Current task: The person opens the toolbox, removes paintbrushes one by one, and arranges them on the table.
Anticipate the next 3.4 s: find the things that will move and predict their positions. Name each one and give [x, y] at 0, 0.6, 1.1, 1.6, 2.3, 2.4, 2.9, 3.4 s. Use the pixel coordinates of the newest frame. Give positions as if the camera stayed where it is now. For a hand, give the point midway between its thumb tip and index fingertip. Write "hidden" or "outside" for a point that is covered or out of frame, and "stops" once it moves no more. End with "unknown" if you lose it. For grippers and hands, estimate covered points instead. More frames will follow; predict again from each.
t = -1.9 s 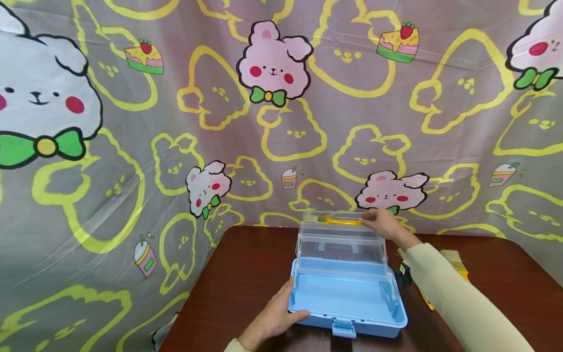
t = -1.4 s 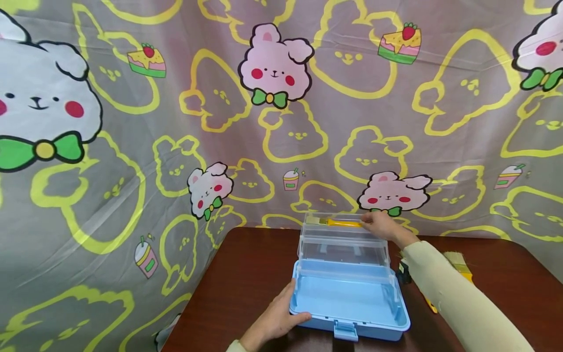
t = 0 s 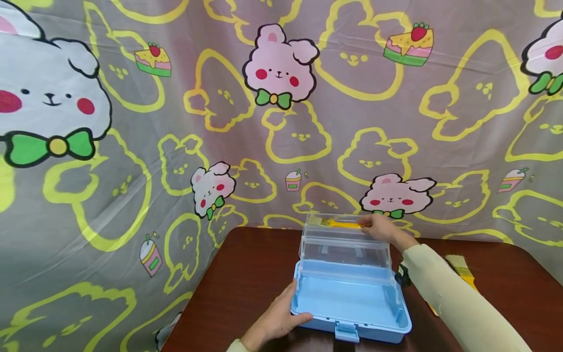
yellow-handled paintbrush: [335, 223] [334, 223] [333, 223] [333, 222] [339, 220] [343, 220] [367, 220] [401, 226]
right hand: [359, 227] [352, 226] [349, 229] [348, 230] [359, 227] [363, 227] [390, 230] [428, 241]

